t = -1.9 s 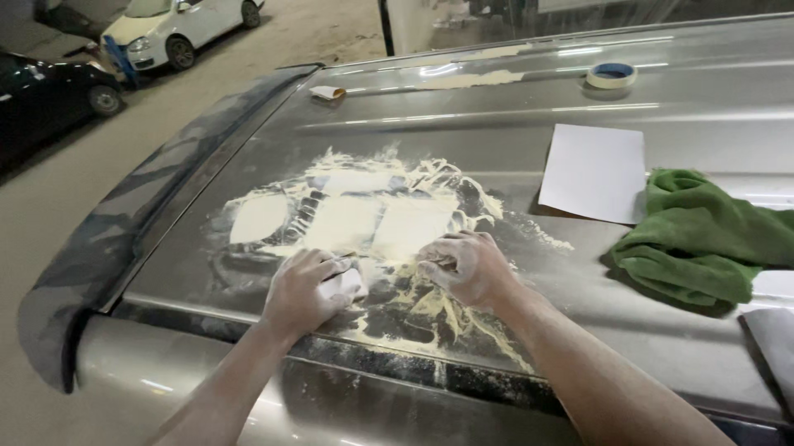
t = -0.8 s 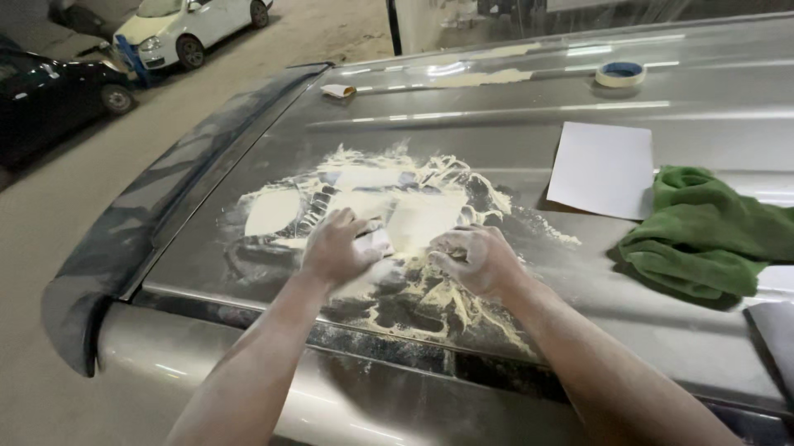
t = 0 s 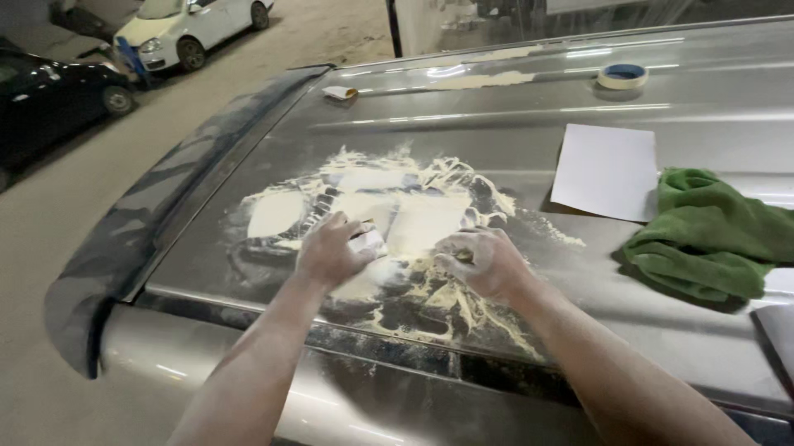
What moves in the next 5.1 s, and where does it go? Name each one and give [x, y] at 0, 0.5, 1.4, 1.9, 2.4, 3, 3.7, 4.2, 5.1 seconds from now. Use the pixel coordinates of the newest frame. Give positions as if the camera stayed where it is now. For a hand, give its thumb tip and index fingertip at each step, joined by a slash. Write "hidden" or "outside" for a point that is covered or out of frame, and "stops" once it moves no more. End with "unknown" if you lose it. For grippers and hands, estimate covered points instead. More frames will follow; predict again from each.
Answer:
sanding block wrapped in white sandpaper: [360, 243] [357, 256] [367, 263] [373, 265] [368, 253] [365, 239] [343, 244] [330, 227] [333, 230]
left hand: [381, 254]/[365, 233] [376, 262]/[369, 235] [393, 265]/[376, 243] [384, 263]/[385, 242] [391, 258]/[386, 236] [386, 245]/[371, 228] [363, 250]/[348, 232] [333, 222]/[333, 213] [350, 230]/[338, 210]

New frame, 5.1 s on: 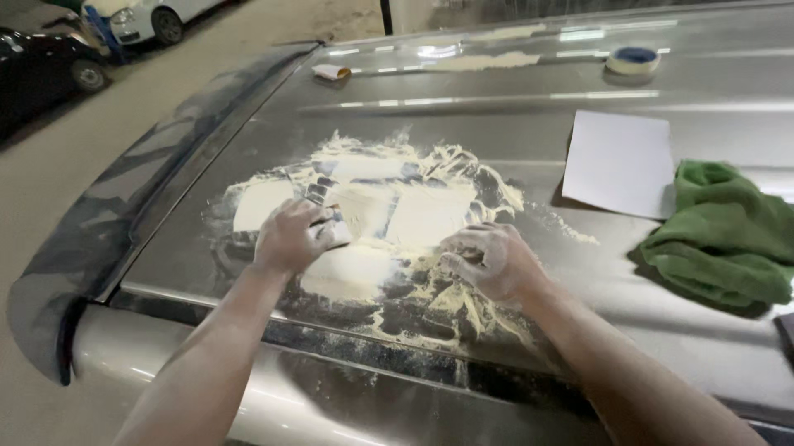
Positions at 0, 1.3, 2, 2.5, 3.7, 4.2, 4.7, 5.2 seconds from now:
sanding block wrapped in white sandpaper: [325, 229] [372, 237] [365, 278] [238, 224] [351, 238] [404, 251] [397, 258] [397, 252]
left hand: [344, 229]/[331, 207] [389, 243]/[376, 222] [363, 278]/[363, 260] [199, 209]/[225, 187] [320, 232]/[329, 221] [389, 258]/[386, 239] [381, 261]/[388, 244] [388, 257]/[380, 242]
right hand: [445, 259]/[444, 252] [448, 253]/[449, 244] [451, 258]/[452, 249] [327, 323]/[349, 247] [405, 260]/[417, 210] [442, 240]/[424, 218] [416, 268]/[419, 222] [420, 257]/[427, 227]

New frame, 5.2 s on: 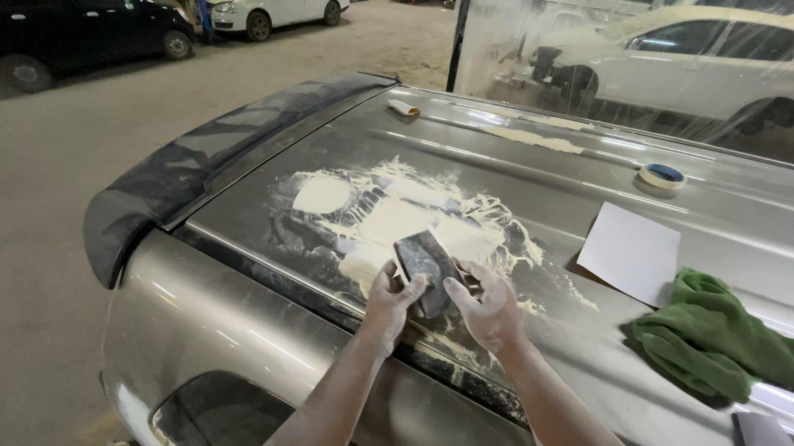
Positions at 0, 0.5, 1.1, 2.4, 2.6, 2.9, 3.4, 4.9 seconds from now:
sanding block wrapped in white sandpaper: [429, 273] [412, 268] [379, 270] [379, 270] [386, 240] [382, 268] [380, 248] [382, 250]
left hand: [421, 275]/[416, 261] [407, 272]/[403, 254] [364, 288]/[382, 241] [355, 274]/[382, 244] [365, 246]/[385, 223] [353, 270]/[382, 244] [354, 247]/[381, 224] [360, 258]/[379, 235]
right hand: [449, 282]/[459, 260] [412, 300]/[438, 246] [377, 289]/[382, 248] [399, 277]/[375, 227] [406, 267]/[404, 239] [386, 267]/[391, 231] [400, 264]/[401, 236] [401, 274]/[403, 246]

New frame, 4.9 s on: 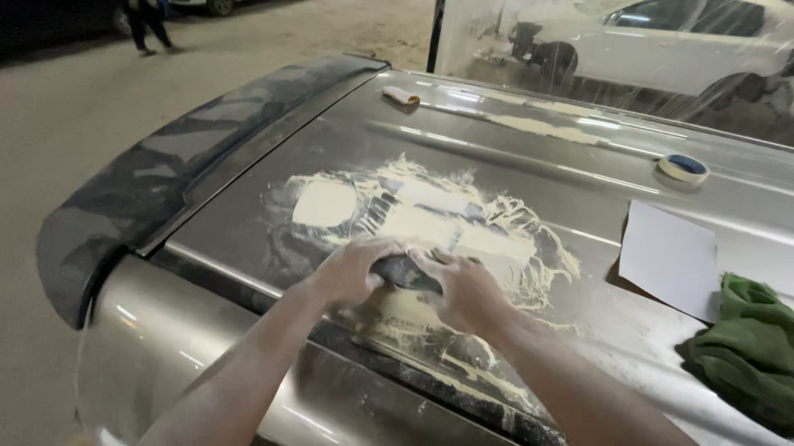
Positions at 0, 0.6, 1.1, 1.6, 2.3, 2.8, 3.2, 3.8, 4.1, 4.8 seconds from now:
sanding block wrapped in white sandpaper: [404, 271] [415, 303] [418, 300] [418, 285] [412, 279] [406, 293] [401, 270] [419, 294] [422, 287] [455, 328]
left hand: [381, 282]/[401, 254] [381, 296]/[407, 277] [393, 294]/[414, 276] [391, 282]/[417, 264] [381, 283]/[406, 259] [372, 287]/[401, 260] [366, 276]/[393, 255] [382, 288]/[413, 265] [401, 279]/[419, 267] [412, 336]/[420, 294]
right hand: [428, 298]/[426, 264] [423, 312]/[417, 263] [425, 288]/[416, 245] [431, 304]/[430, 264] [435, 301]/[444, 255] [418, 304]/[412, 262] [420, 295]/[424, 260] [436, 302]/[423, 248] [438, 292]/[431, 251] [469, 351]/[459, 293]

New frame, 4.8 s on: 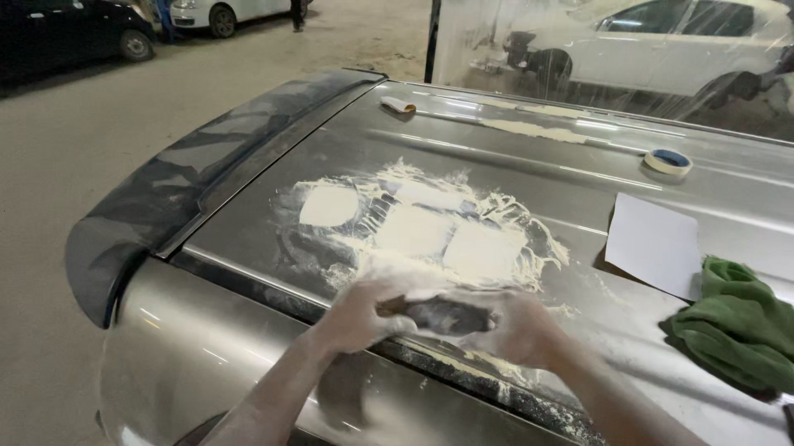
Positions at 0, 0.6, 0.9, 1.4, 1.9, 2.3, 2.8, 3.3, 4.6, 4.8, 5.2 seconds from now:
sanding block wrapped in white sandpaper: [444, 315] [541, 260] [544, 262] [546, 261] [535, 257] [542, 262] [521, 264] [426, 290] [399, 274] stops
left hand: [404, 323]/[412, 285] [481, 336]/[442, 285] [529, 374]/[495, 293] [412, 277]/[367, 228] [520, 358]/[472, 284] [462, 321]/[428, 284] [483, 342]/[437, 276] [326, 247]/[300, 226] [299, 229]/[274, 213] stops
right hand: [458, 335]/[446, 282] [578, 279]/[559, 266] [582, 279]/[559, 267] [582, 276]/[561, 263] [571, 270]/[555, 263] [580, 277]/[558, 262] [555, 278]/[545, 263] [447, 315]/[449, 268] [393, 304]/[389, 266] [395, 307]/[389, 265] [395, 299]/[395, 273]

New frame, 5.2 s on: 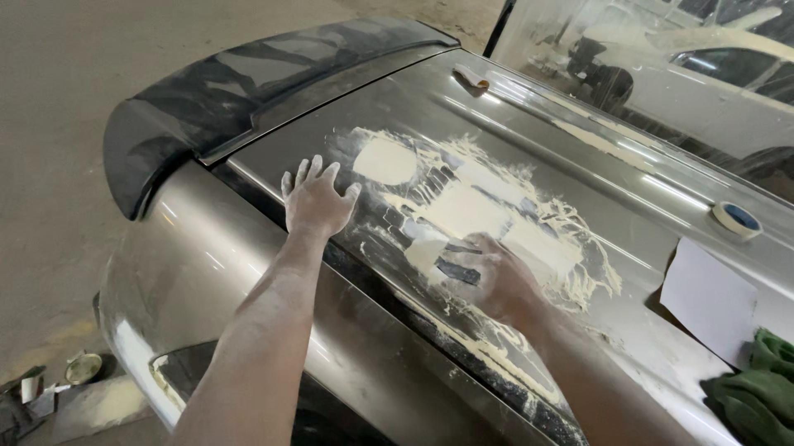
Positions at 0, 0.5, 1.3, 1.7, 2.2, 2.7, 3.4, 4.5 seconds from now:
sanding block wrapped in white sandpaper: [455, 266] [433, 246] [438, 259] [446, 270] [462, 269] [476, 255] [453, 264] [456, 234]
right hand: [444, 288]/[447, 259] [417, 259]/[416, 240] [417, 266]/[415, 244] [427, 279]/[427, 260] [446, 277]/[445, 259] [459, 265]/[457, 244] [429, 266]/[428, 244] [441, 244]/[443, 226]

